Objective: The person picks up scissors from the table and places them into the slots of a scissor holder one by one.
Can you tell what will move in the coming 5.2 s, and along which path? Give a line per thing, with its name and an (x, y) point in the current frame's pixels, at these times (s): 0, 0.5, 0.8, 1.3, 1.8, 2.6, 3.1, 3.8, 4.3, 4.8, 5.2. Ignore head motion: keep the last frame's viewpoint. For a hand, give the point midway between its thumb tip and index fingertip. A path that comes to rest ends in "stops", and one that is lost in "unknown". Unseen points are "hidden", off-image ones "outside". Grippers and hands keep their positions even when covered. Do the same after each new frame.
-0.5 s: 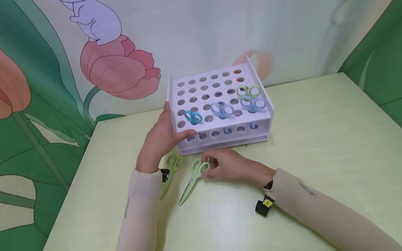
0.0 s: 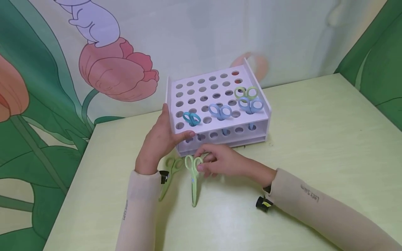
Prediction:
light green scissors: (194, 176) (200, 175) (203, 163) (211, 122) (221, 77) (217, 96) (218, 101) stops
left hand: (185, 119) (185, 118) (185, 118) (182, 119) (181, 119) (181, 118) (181, 118) (181, 118) (182, 117) (176, 117) (163, 125)
right hand: (197, 161) (196, 157) (200, 144) (217, 108) (231, 71) (220, 90) (220, 97) (232, 85) (247, 95) (246, 105) (246, 104)

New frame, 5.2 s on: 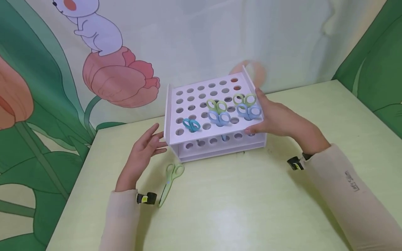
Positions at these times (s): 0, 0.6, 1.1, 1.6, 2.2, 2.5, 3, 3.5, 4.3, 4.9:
light green scissors: (170, 181) (170, 181) (175, 178) (177, 165) (171, 157) (165, 150) (159, 148) (160, 139) (184, 103) (190, 112)
left hand: (164, 131) (172, 164) (172, 168) (169, 163) (166, 151) (162, 145) (156, 141) (153, 128) (174, 97) (184, 109)

